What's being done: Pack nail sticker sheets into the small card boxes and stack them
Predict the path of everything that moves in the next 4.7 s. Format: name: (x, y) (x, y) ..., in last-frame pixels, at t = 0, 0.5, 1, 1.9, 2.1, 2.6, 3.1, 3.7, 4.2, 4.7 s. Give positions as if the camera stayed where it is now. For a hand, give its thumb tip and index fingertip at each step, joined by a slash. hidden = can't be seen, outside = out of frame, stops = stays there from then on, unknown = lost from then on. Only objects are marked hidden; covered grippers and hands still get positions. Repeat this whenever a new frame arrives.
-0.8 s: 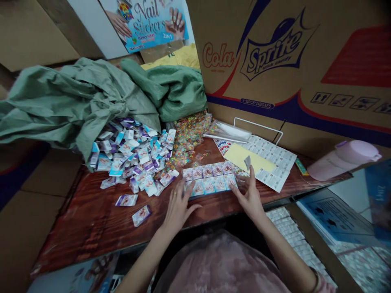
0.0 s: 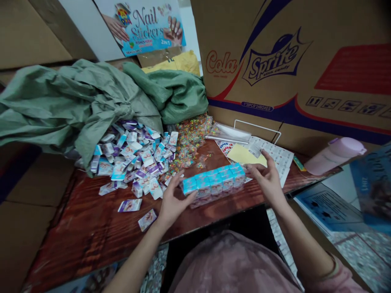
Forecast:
plastic-wrapped pack of small card boxes: (214, 184) (214, 191) (227, 196) (228, 182) (229, 182) (229, 181) (229, 184) (228, 178) (219, 186) (360, 221)
small white label sticker: (257, 151) (251, 156) (241, 156) (229, 180) (229, 180) hidden hidden hidden hidden hidden
left hand: (193, 190)/(183, 171) (197, 190)/(195, 185) (217, 216)/(214, 211) (216, 191)/(222, 185) (225, 193)/(230, 184) (231, 200)/(233, 186) (206, 176)/(204, 171) (206, 186)/(195, 168) unknown
right hand: (250, 166)/(261, 150) (250, 173)/(257, 157) (235, 180)/(246, 160) (241, 184)/(236, 181) (238, 184)/(234, 181) (234, 189)/(237, 176) (260, 178)/(264, 174) (256, 188)/(261, 179) (234, 194)/(232, 174) (375, 240)/(387, 232)

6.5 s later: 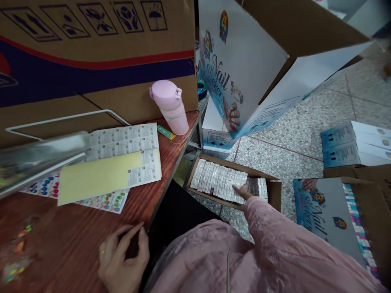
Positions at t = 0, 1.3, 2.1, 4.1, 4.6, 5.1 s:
left hand: (143, 232)/(141, 226) (141, 233)/(141, 226) (141, 234)/(140, 227) outside outside outside

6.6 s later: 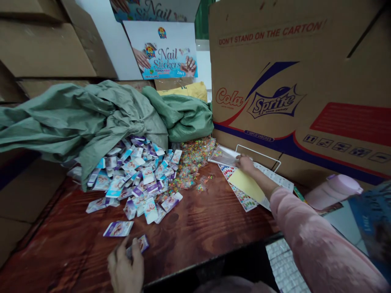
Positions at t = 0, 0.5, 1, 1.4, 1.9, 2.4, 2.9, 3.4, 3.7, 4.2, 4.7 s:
clear plastic bag: (225, 155) (224, 156) (223, 156) (223, 155) (223, 156) (223, 155) (232, 146) (208, 193) (206, 211) (216, 225) (213, 223)
left hand: (136, 241)/(130, 236) (136, 242)/(134, 237) (136, 243)/(135, 238) (137, 242)/(136, 237) (138, 243)/(136, 238) (139, 242)/(137, 237) (138, 242)/(126, 236) (200, 193)/(201, 183) (201, 192)/(208, 191) (216, 200)/(220, 193) (210, 192)/(206, 196)
right hand: (234, 162)/(236, 160) (234, 163)/(236, 161) (231, 163)/(233, 161) (230, 162)/(232, 160) (231, 162)/(233, 159) (231, 158)/(233, 155) (243, 132)/(245, 136) (223, 199)/(226, 205) (216, 228)/(218, 232) (226, 203)/(230, 204) (239, 203)/(243, 211)

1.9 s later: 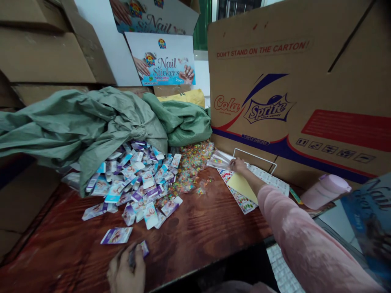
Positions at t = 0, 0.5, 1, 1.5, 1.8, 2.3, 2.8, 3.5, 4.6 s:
clear plastic bag: (221, 160) (221, 158) (231, 150) (210, 194) (208, 212) (218, 225) (216, 222) (219, 213) hidden
left hand: (138, 248)/(135, 244) (139, 248)/(136, 243) (139, 247)/(127, 241) (202, 194)/(201, 186) (202, 194)/(208, 193) (217, 200)/(220, 194) (212, 193)/(207, 197) (208, 207)/(211, 206) unknown
right hand: (229, 165)/(231, 163) (229, 161)/(231, 159) (240, 136)/(242, 140) (224, 199)/(227, 205) (218, 228)/(220, 232) (227, 203)/(231, 204) (240, 202)/(243, 210) (237, 202)/(238, 207) (194, 252)/(192, 254)

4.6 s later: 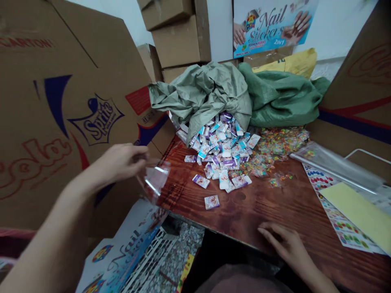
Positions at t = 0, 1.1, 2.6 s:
right hand: (262, 232)/(258, 231) (259, 229)/(253, 228) (292, 181)/(290, 172)

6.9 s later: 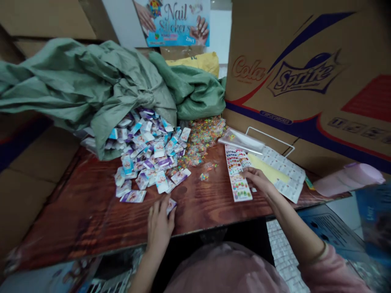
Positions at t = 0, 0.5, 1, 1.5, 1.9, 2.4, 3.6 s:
colorful nail sticker sheet: (238, 173) (220, 200) (223, 193) (219, 209) (220, 210) (226, 200) (220, 203)
small purple and white card box: (170, 205) (178, 200) stops
left hand: (173, 205)/(171, 194) (197, 186)/(201, 184) (224, 193)/(227, 194) (225, 195)/(224, 197) (228, 198)/(228, 199) (226, 196)/(226, 200) (225, 204)/(222, 207)
right hand: (239, 172)/(242, 176) (226, 208)/(229, 209) (224, 199)/(225, 180) (234, 190)/(227, 184) (236, 194)/(229, 185) (229, 194)/(227, 190) (228, 208)/(219, 194)

